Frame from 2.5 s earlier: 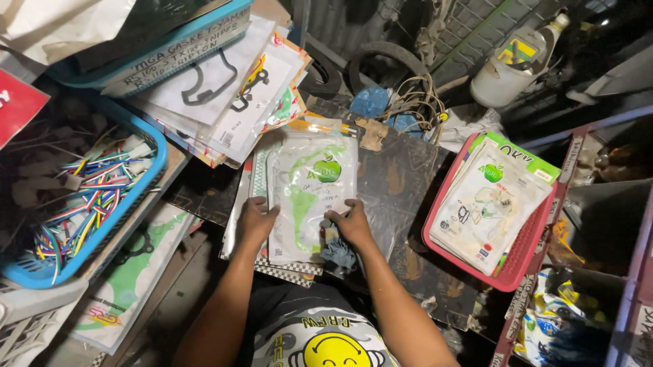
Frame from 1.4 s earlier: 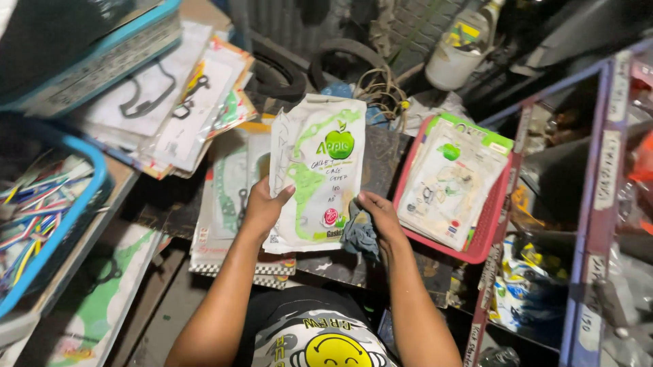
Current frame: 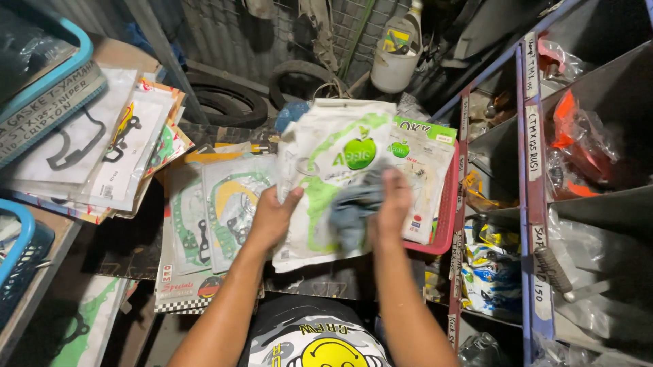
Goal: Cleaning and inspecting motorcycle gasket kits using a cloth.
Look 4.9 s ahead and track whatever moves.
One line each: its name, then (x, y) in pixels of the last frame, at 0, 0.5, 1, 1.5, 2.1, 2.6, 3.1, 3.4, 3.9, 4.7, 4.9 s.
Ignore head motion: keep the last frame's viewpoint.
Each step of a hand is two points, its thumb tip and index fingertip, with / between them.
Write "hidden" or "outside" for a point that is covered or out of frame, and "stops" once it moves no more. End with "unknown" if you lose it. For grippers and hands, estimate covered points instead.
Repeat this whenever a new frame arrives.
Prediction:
white gasket packet with green apple logo: (333, 183) (355, 197) (352, 215) (320, 218) (294, 239) (296, 220) (308, 226) (298, 224) (285, 231) (294, 236) (297, 238)
blue-grey cloth: (354, 209) (346, 235) (332, 250) (290, 263) (307, 226) (363, 203) (371, 234) (356, 240) (319, 237) (319, 249) (320, 254)
left hand: (302, 192)/(304, 200) (321, 203)/(329, 204) (323, 232)/(323, 208) (265, 206)/(284, 193) (261, 207)/(293, 204) (234, 190)/(282, 194) (211, 186)/(295, 194) (283, 203)/(298, 189) (287, 201)/(301, 178) (300, 207)/(313, 188) (303, 202)/(313, 185)
right hand: (380, 171)/(381, 167) (331, 205)/(324, 171) (324, 227)/(306, 205) (286, 230)/(271, 204) (323, 181)/(315, 157) (382, 174)/(387, 156) (345, 192)/(351, 176) (324, 198)/(329, 178) (308, 186)/(306, 184) (309, 196)/(308, 194) (320, 194)/(315, 186)

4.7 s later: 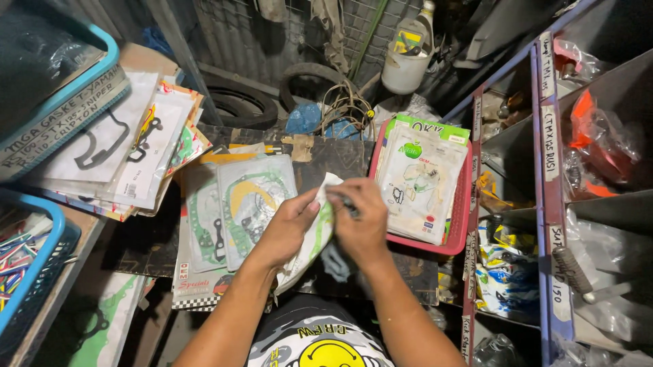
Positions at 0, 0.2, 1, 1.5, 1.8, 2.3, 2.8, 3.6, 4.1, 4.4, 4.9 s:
white gasket packet with green apple logo: (312, 232) (315, 234) (325, 226) (291, 240) (254, 239) (233, 235) (265, 184) (281, 189) (306, 198) (311, 198) (321, 207)
blue-grey cloth: (338, 245) (338, 249) (386, 248) (321, 252) (279, 258) (265, 269) (294, 260) (358, 209) (307, 213) (327, 214) (328, 218)
left hand: (317, 205)/(330, 186) (320, 199)/(330, 183) (326, 214)/(322, 195) (285, 214)/(300, 189) (251, 219)/(270, 192) (230, 219)/(250, 199) (230, 202)/(182, 171) (269, 194)/(305, 191) (299, 195)/(317, 211) (286, 190)/(325, 195) (295, 207)/(326, 208)
right hand: (328, 193)/(327, 191) (339, 191)/(334, 183) (349, 199)/(348, 194) (317, 200)/(320, 190) (278, 200)/(283, 196) (257, 214)/(277, 181) (298, 207)/(305, 212) (404, 185)/(400, 166) (306, 229)/(314, 184) (331, 223)/(339, 183) (332, 228)/(334, 192)

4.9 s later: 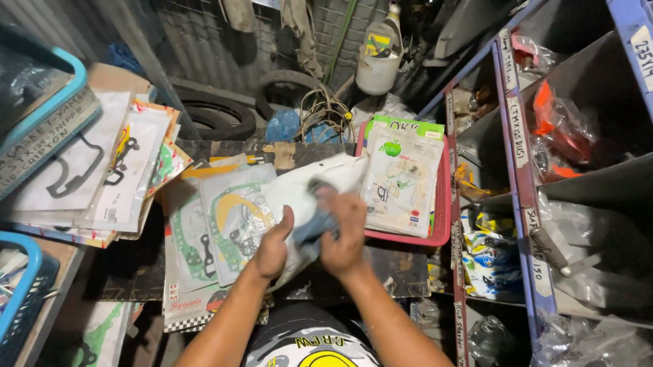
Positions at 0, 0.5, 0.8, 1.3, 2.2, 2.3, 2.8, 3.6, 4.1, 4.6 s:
white gasket packet with green apple logo: (308, 209) (314, 221) (315, 223) (314, 234) (311, 244) (311, 244) (322, 232) (303, 216) (310, 241) (319, 226)
blue-grey cloth: (316, 219) (410, 178) (401, 173) (361, 225) (354, 246) (349, 236) (361, 232) (348, 233) (354, 246) (334, 238)
left hand: (282, 212)/(313, 210) (270, 205)/(302, 207) (289, 212)/(304, 227) (309, 222)/(304, 244) (305, 236)/(328, 226) (306, 234)/(324, 225) (310, 208)/(317, 216) (281, 176)/(291, 182) (311, 230)/(305, 199) (307, 198)/(307, 207)
right hand: (321, 229)/(319, 194) (426, 180)/(418, 167) (396, 167)/(428, 124) (349, 224)/(346, 208) (348, 259)/(331, 205) (338, 238)/(336, 208) (353, 222)/(356, 214) (334, 226)/(340, 204) (346, 225)/(343, 220) (345, 233)/(338, 203)

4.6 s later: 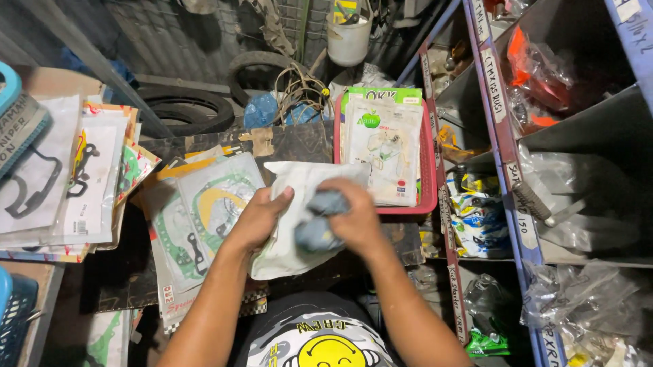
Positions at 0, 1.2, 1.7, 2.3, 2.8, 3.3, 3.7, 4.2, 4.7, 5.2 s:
white gasket packet with green apple logo: (304, 214) (314, 216) (319, 217) (332, 211) (338, 206) (325, 210) (296, 232) (287, 229) (299, 231) (313, 228)
blue-grey cloth: (320, 224) (317, 234) (331, 230) (347, 227) (408, 178) (382, 213) (353, 229) (338, 219) (350, 189) (301, 210)
left hand: (288, 187)/(290, 196) (309, 191)/(306, 214) (313, 189)/(318, 208) (321, 183)/(328, 195) (299, 183)/(306, 186) (282, 198)/(250, 165) (277, 216)/(272, 198) (279, 216)/(270, 212) (295, 200)/(301, 175) (313, 207)/(310, 169)
right hand: (331, 217)/(320, 189) (307, 206)/(320, 199) (322, 202)/(334, 198) (338, 198)/(351, 194) (427, 166)/(425, 157) (378, 185)/(380, 179) (343, 204)/(345, 194) (329, 201)/(341, 185) (357, 182)/(372, 149) (309, 207)/(298, 177)

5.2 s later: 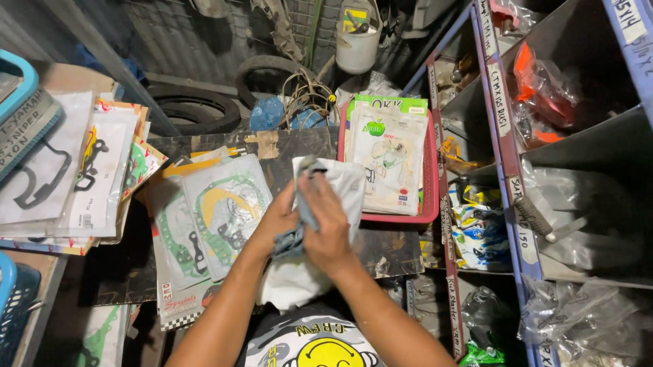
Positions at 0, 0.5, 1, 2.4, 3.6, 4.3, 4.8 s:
white gasket packet with green apple logo: (311, 230) (297, 241) (297, 239) (365, 172) (391, 155) stops
blue-grey cloth: (299, 212) (332, 205) (329, 232) (382, 268) (375, 225) (291, 244) (300, 243)
clear packet of yellow and green gaskets: (230, 213) (230, 213) (230, 213) (230, 213) (230, 213) (231, 214) (250, 206)
left hand: (311, 210)/(310, 172) (307, 212)/(321, 190) (301, 226)/(311, 225) (303, 200)/(299, 153) (357, 205)/(362, 196) (201, 253)/(185, 246) (233, 249)/(229, 236)
right hand: (307, 209)/(297, 179) (347, 196)/(341, 163) (317, 221)/(318, 199) (382, 217)/(382, 210) (393, 202)/(392, 193) (282, 208)/(286, 199) (291, 217)/(298, 207)

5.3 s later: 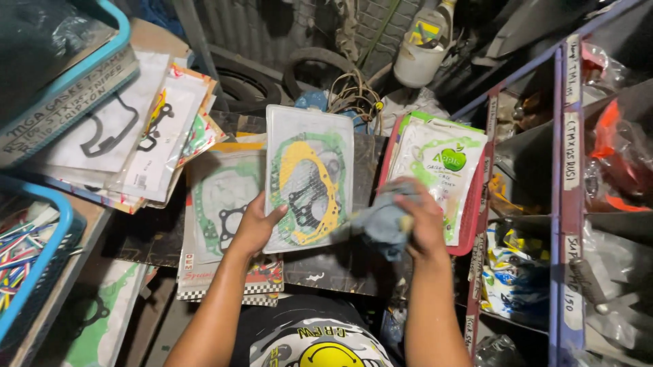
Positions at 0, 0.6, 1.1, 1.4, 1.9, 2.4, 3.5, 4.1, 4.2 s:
blue-grey cloth: (383, 219) (354, 200) (375, 194) (352, 199) (402, 187) (396, 180) (322, 187) (368, 183) (362, 185)
clear packet of yellow and green gaskets: (308, 178) (339, 183) (315, 202) (339, 206) (351, 219) (339, 228) (346, 222) (327, 243) (320, 236)
left hand: (285, 210)/(284, 193) (313, 218)/(311, 196) (278, 181)/(285, 176) (310, 188)/(321, 185) (322, 200)/(332, 198) (316, 195)/(319, 190) (316, 205)/(320, 192) (310, 234)/(322, 217) (315, 219)/(322, 209)
right hand: (393, 195)/(395, 175) (348, 201)/(387, 172) (381, 203)/(402, 171) (318, 235)/(332, 176) (392, 187)/(404, 154) (435, 163)/(420, 144) (307, 215)/(307, 182) (365, 183)/(369, 164) (360, 186)/(361, 168)

